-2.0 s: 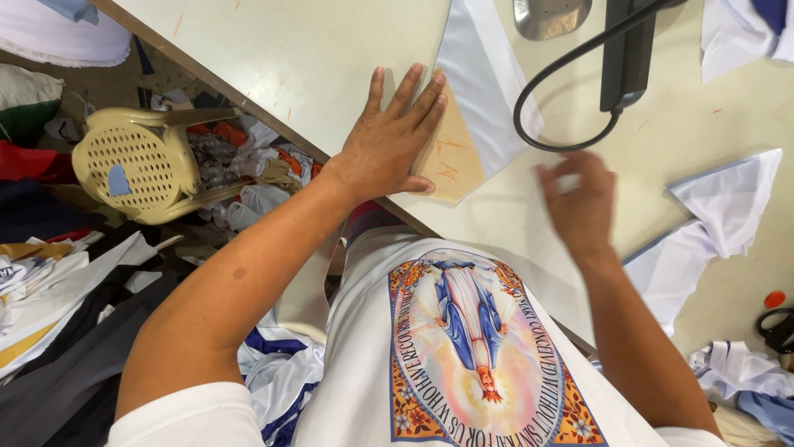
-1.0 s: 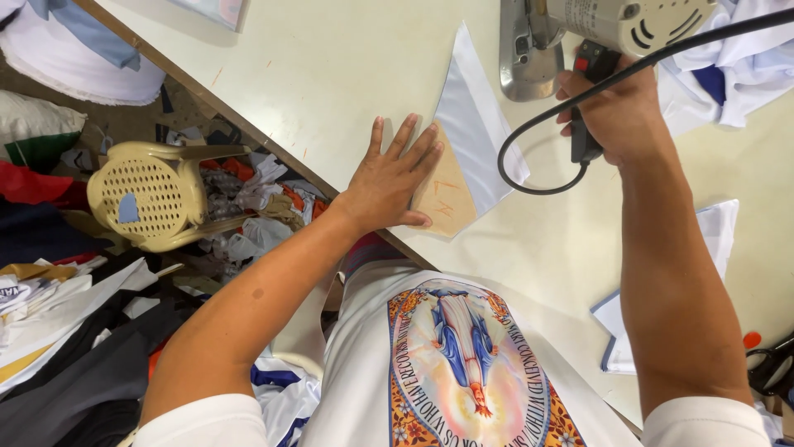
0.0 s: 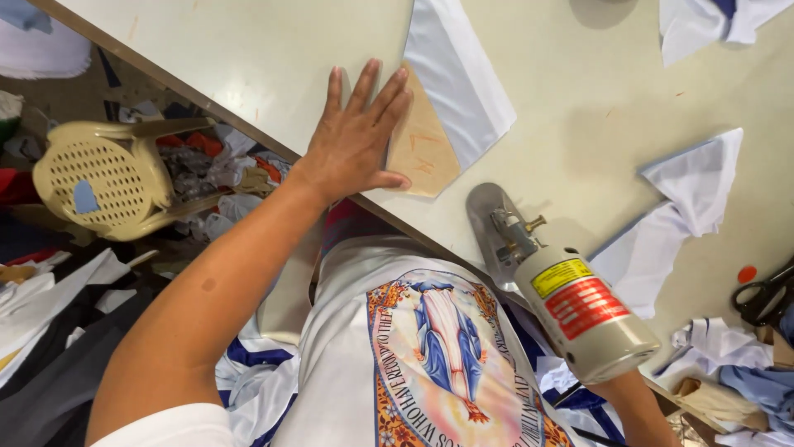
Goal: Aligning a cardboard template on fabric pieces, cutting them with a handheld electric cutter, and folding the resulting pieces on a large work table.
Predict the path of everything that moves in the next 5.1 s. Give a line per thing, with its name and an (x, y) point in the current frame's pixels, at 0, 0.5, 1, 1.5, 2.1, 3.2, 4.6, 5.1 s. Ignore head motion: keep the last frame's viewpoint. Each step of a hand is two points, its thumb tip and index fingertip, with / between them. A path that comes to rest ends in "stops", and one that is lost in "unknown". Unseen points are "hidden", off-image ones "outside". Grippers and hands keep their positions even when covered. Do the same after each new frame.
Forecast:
handheld electric fabric cutter: (561, 292) (568, 276) (566, 267) (550, 267) (552, 252) (551, 233) (548, 198) (549, 191)
right hand: (571, 355)/(576, 330) (540, 330)/(543, 302) (534, 320)/(538, 297) (542, 313)/(544, 287) (560, 285)/(541, 268) (512, 284)/(522, 270) (497, 241)/(506, 235) (498, 236)/(505, 232)

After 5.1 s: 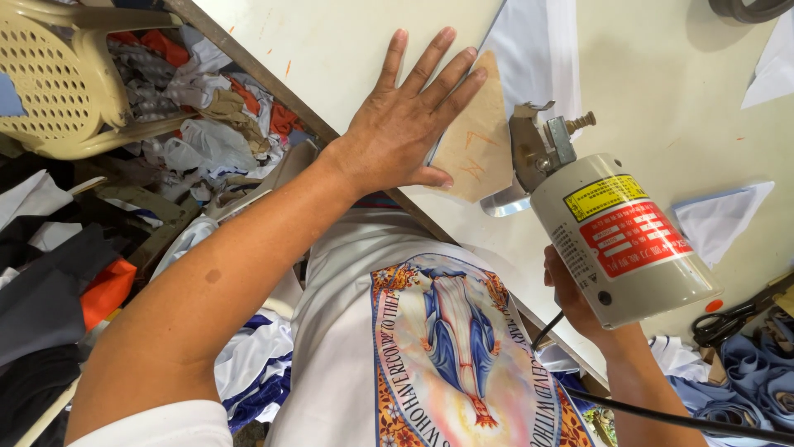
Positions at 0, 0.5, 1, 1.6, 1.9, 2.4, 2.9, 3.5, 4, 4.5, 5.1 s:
handheld electric fabric cutter: (595, 211) (597, 203) (599, 199) (601, 184) (606, 170) (605, 156) (607, 140) (611, 120) (617, 69) outside outside
right hand: (547, 259)/(552, 254) (547, 253)/(554, 244) (546, 251)/(556, 238) (546, 240)/(559, 230) (547, 228)/(559, 216) (548, 212)/(555, 215) (549, 200)/(557, 200) (550, 185)/(558, 186) (556, 149)/(559, 162) outside outside

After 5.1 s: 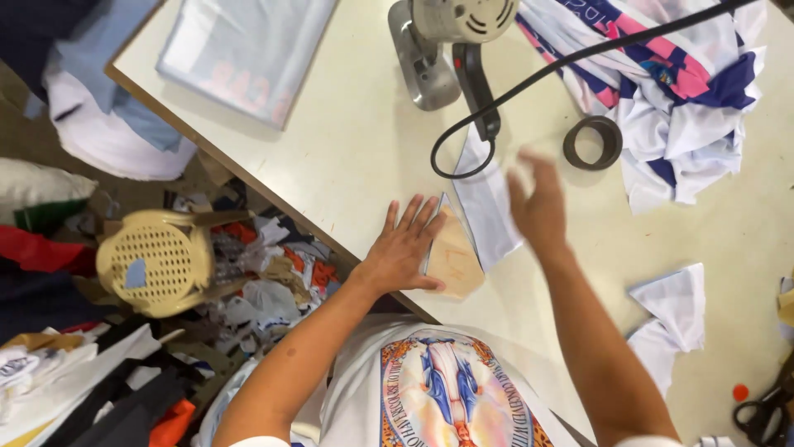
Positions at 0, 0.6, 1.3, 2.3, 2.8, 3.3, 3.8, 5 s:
brown cardboard template: (452, 258) (450, 257) (395, 202) (382, 175) stops
small pointed pale blue fabric piece: hidden (551, 244) (551, 244) (510, 284) (648, 363) (722, 379) outside outside
long white and pale blue fabric strip: (485, 201) (577, 243) (606, 257) stops
left hand: (443, 291)/(444, 214) (436, 219)/(437, 196) (367, 153)/(363, 153) (464, 265)/(475, 261) (498, 298)/(497, 292) (555, 320)/(552, 317) (595, 332)/(598, 329) (509, 241)/(505, 233)
right hand: (510, 168)/(521, 149) (551, 286)/(561, 268) (489, 298)/(497, 290) (467, 281)/(476, 283) (510, 310)/(521, 295) (581, 329)/(577, 322) (683, 326)/(679, 311) outside

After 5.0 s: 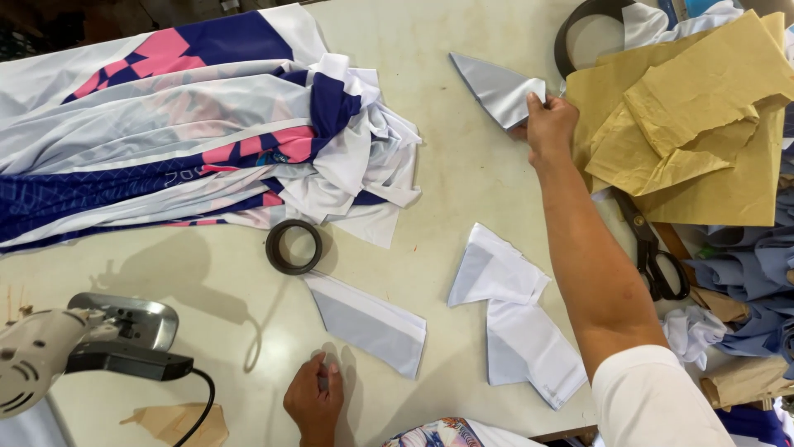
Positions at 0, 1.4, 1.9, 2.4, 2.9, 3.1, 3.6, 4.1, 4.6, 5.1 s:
brown cardboard template: (186, 423) (192, 424) (476, 310) (583, 220) (588, 232) (588, 232) (588, 232) (588, 232) (588, 232) hidden
small pointed pale blue fabric piece: (500, 92) (504, 120) (504, 120) (504, 120) (504, 120) (504, 120) (504, 120) (504, 120) hidden hidden
pale blue jersey panel with navy stripe and lettering: (30, 428) (12, 416) (86, 421) (163, 426) (272, 433) (271, 438) (261, 415) (248, 441) (330, 393) (329, 406)
left hand: (328, 364)/(323, 357) outside unknown
right hand: (531, 93)/(527, 98) (208, 426)/(201, 414) (510, 324)/(501, 320) (607, 242)/(636, 237) (400, 368)/(394, 351) (340, 405)/(344, 377) (311, 399)/(334, 374) (317, 437)/(325, 403) (417, 371)/(420, 357) (414, 386)/(429, 370)

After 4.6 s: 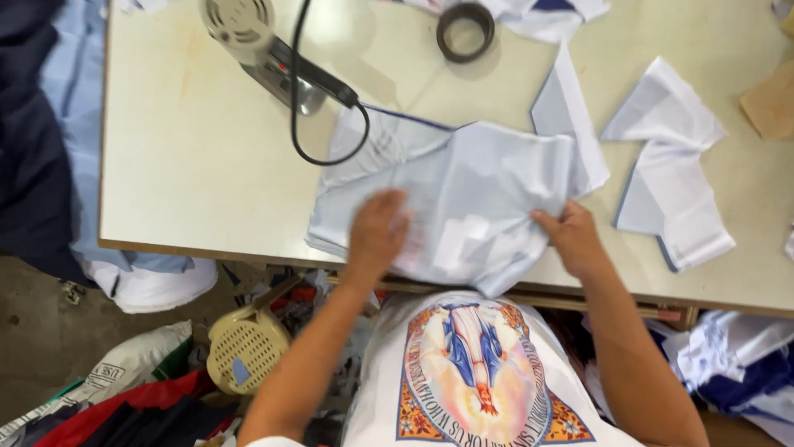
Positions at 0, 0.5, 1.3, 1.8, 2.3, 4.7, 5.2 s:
pale blue jersey panel with navy stripe and lettering: (447, 199) (457, 194) (454, 194) (455, 192) (455, 192) (401, 183) (382, 199)
left hand: (412, 221)/(410, 200) (353, 215)/(341, 183) (295, 265)/(296, 250) (292, 259)/(296, 248) (291, 258)/(295, 247) (117, 252)/(135, 198) (212, 258)/(209, 245)
right hand: (529, 212)/(532, 205) (544, 199)/(565, 187) (377, 248)/(376, 240) (381, 244)/(381, 236) (380, 245)/(379, 238) outside (559, 214)/(564, 208)

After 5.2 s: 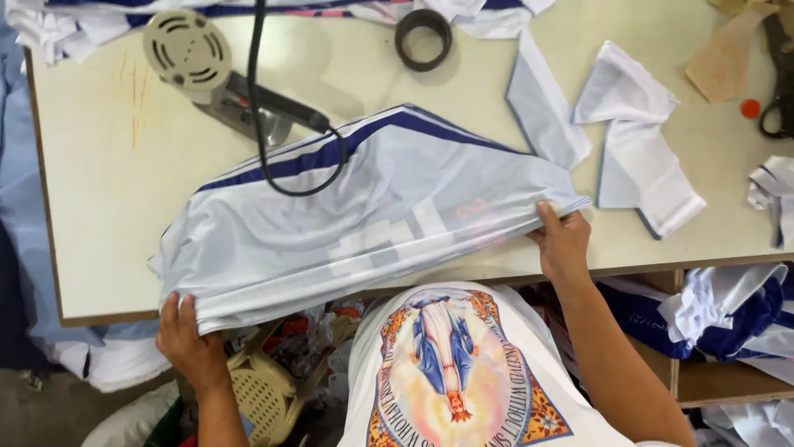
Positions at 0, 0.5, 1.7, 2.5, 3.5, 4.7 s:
pale blue jersey panel with navy stripe and lettering: (366, 217) (349, 204) (359, 217) (368, 212) (367, 215) (378, 210)
left hand: (196, 312)/(190, 299) (188, 282)/(188, 245) (511, 218)/(504, 217) (516, 228)/(509, 222) (518, 216)/(516, 214) (449, 176)/(453, 175)
right hand: (541, 201)/(543, 194) (532, 204)/(532, 199) (553, 221)/(550, 221) (555, 221)/(551, 220) (554, 220)/(551, 223) (563, 217)/(559, 223)

